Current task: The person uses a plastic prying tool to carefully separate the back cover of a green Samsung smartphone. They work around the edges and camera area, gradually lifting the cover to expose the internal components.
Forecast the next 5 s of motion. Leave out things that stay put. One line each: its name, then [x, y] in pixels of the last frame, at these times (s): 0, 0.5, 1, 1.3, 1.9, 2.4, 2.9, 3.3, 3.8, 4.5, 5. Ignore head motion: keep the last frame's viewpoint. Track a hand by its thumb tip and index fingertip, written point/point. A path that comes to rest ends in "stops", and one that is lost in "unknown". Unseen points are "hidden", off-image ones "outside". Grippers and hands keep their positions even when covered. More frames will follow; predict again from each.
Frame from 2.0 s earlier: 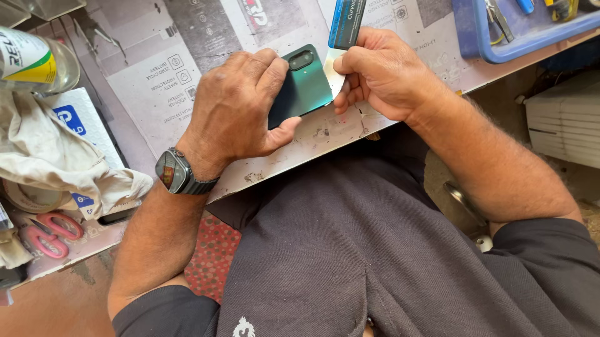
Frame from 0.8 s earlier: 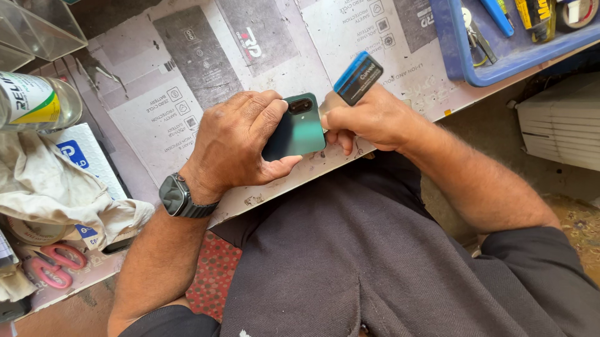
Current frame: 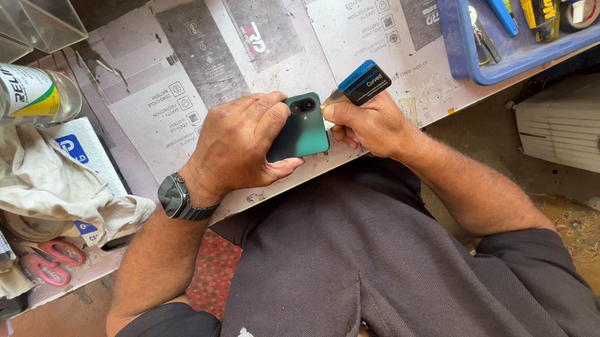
green smartphone: [270, 132] [268, 136] [269, 136] [268, 134] [265, 140] [270, 146] stops
flat prying tool with blue and black handle: [349, 94] [347, 93] [346, 91] [352, 87] [346, 87] [357, 103] [359, 112] [361, 103] [364, 102] [377, 105] [379, 115]
left hand: [300, 161]/[287, 110] [297, 166]/[284, 122] [299, 165]/[283, 121] [298, 165]/[282, 120] [298, 165]/[281, 125] [303, 172]/[287, 137] [301, 175]/[286, 133] [301, 172]/[285, 134] [304, 172]/[284, 133] [302, 174]/[288, 135] [303, 170]/[284, 131]
right hand: [326, 110]/[333, 124] [331, 111]/[331, 121] [328, 106]/[339, 125] [332, 99]/[329, 112] [327, 102]/[340, 125] [339, 122]/[345, 137] [333, 113]/[342, 137] [336, 106]/[342, 128] [342, 102]/[339, 120] [336, 116]/[350, 143] [338, 108]/[336, 130]

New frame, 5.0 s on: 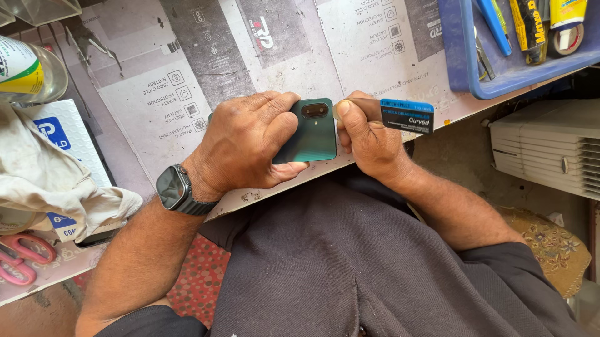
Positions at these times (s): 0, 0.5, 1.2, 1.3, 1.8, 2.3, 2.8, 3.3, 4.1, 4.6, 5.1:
green smartphone: [275, 135] [274, 133] [274, 132] [274, 133] [276, 133] [272, 140] [270, 143] stops
flat prying tool with blue and black handle: [382, 113] [383, 112] [380, 109] [381, 110] [380, 110] [378, 94] [366, 102] [374, 91] [372, 104] [366, 91] [378, 101]
left hand: [305, 163]/[292, 121] [307, 162]/[290, 125] [304, 162]/[290, 121] [305, 161]/[289, 123] [307, 163]/[288, 126] [303, 170]/[287, 137] [294, 181]/[286, 145] [298, 181]/[287, 145] [300, 181]/[285, 147] [294, 184]/[285, 150] [299, 182]/[283, 149]
right hand: [343, 103]/[337, 126] [345, 100]/[339, 121] [341, 97]/[334, 116] [341, 98]/[333, 116] [342, 95]/[334, 114] [338, 106]/[346, 123] [335, 120]/[354, 127] [334, 118]/[353, 131] [331, 122]/[347, 128] [335, 122]/[351, 132] [338, 114]/[351, 133]

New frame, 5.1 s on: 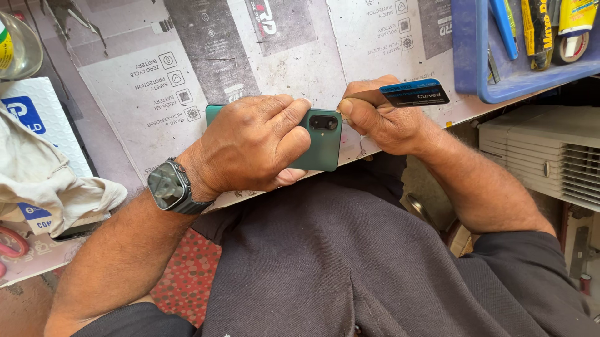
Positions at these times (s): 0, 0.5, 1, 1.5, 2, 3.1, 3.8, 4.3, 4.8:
flat prying tool with blue and black handle: [387, 96] [380, 95] [373, 97] [372, 99] [369, 102] [361, 109] [364, 97] [372, 94] [373, 102]
right hand: [346, 108]/[355, 128] [338, 115]/[354, 125] [334, 119]/[343, 128] [333, 120]/[343, 127] [332, 123]/[343, 127] [326, 120]/[343, 122] [329, 120]/[348, 128] stops

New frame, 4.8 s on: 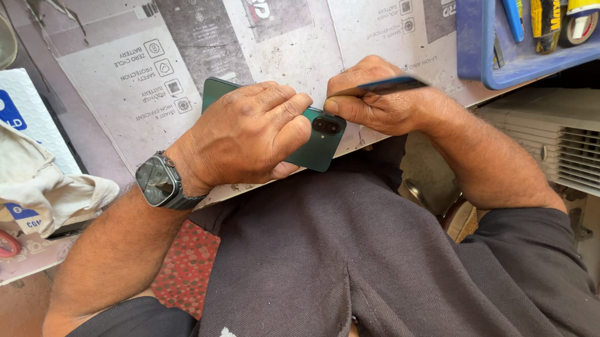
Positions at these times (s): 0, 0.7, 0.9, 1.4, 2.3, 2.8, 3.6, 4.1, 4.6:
green smartphone: [272, 125] [265, 119] [267, 121] [268, 129] [274, 124] [286, 128] [274, 112] stops
flat prying tool with blue and black handle: [369, 89] [359, 90] [367, 82] [361, 90] [412, 55] [363, 63] [336, 58] stops
left hand: [299, 167]/[292, 132] [288, 163]/[287, 120] [292, 161]/[286, 118] [298, 167]/[300, 120] [304, 160]/[294, 114] [320, 165]/[300, 112] [313, 152]/[303, 148] [314, 162]/[291, 163] [312, 151]/[294, 156]
right hand: [327, 112]/[342, 115] [320, 104]/[335, 104] [325, 106]/[339, 108] [320, 105]/[334, 107] [371, 86]/[379, 109] [347, 106]/[355, 112] [323, 132]/[310, 95] [314, 151]/[302, 119] [306, 137]/[299, 124]

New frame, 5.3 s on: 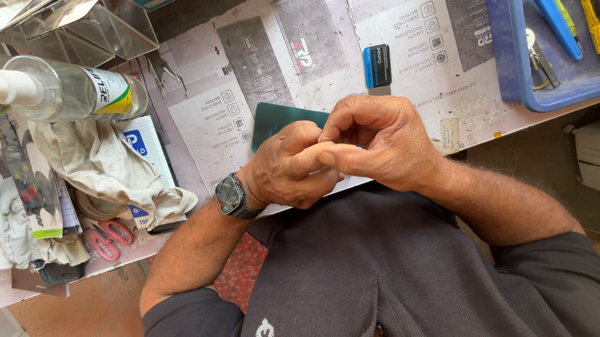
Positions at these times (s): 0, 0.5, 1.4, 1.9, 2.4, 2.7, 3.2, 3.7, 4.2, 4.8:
green smartphone: [307, 134] [307, 134] [307, 134] [307, 134] [303, 142] [303, 143] [304, 140] [308, 138] [316, 138] [307, 112]
left hand: [336, 168]/[329, 172] [327, 167]/[324, 177] [341, 178]/[321, 177] [324, 161]/[313, 128] [297, 159]/[307, 112] [297, 162]/[304, 114] [300, 163]/[307, 109] [298, 162]/[318, 103] [294, 149]/[318, 98] [289, 141]/[284, 64]
right hand: [325, 156]/[330, 149] [329, 173]/[320, 145] [325, 158]/[312, 143] [344, 136]/[340, 111] [350, 175]/[337, 120] [355, 175]/[340, 126] [355, 170]/[342, 118] [340, 169]/[333, 103] [341, 140]/[341, 127] [326, 129]/[320, 115]

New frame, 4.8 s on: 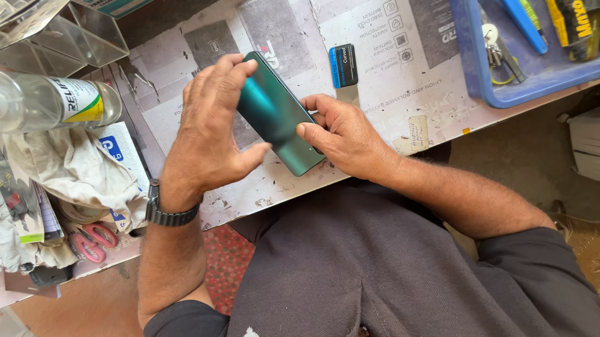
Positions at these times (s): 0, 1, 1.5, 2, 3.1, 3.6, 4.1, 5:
green smartphone: [278, 113] [278, 107] [283, 103] [286, 80] [295, 76] [286, 78] [283, 79] [278, 78]
flat prying tool with blue and black handle: [347, 86] [360, 81] [358, 83] [353, 71] [340, 113] [340, 120] stops
left hand: [264, 142]/[248, 65] [275, 77]/[256, 64] [279, 68]/[254, 76] [270, 93]/[250, 87] [308, 92]/[288, 90] [308, 88]/[291, 90] [308, 91]/[291, 90] [310, 88]/[293, 85]
right hand: [301, 128]/[295, 112] [350, 93]/[346, 43] [352, 97]/[358, 82] [343, 82]/[342, 80] [324, 123]/[323, 116] [325, 128]/[329, 122] [329, 131]/[329, 126] [323, 132]/[327, 128]

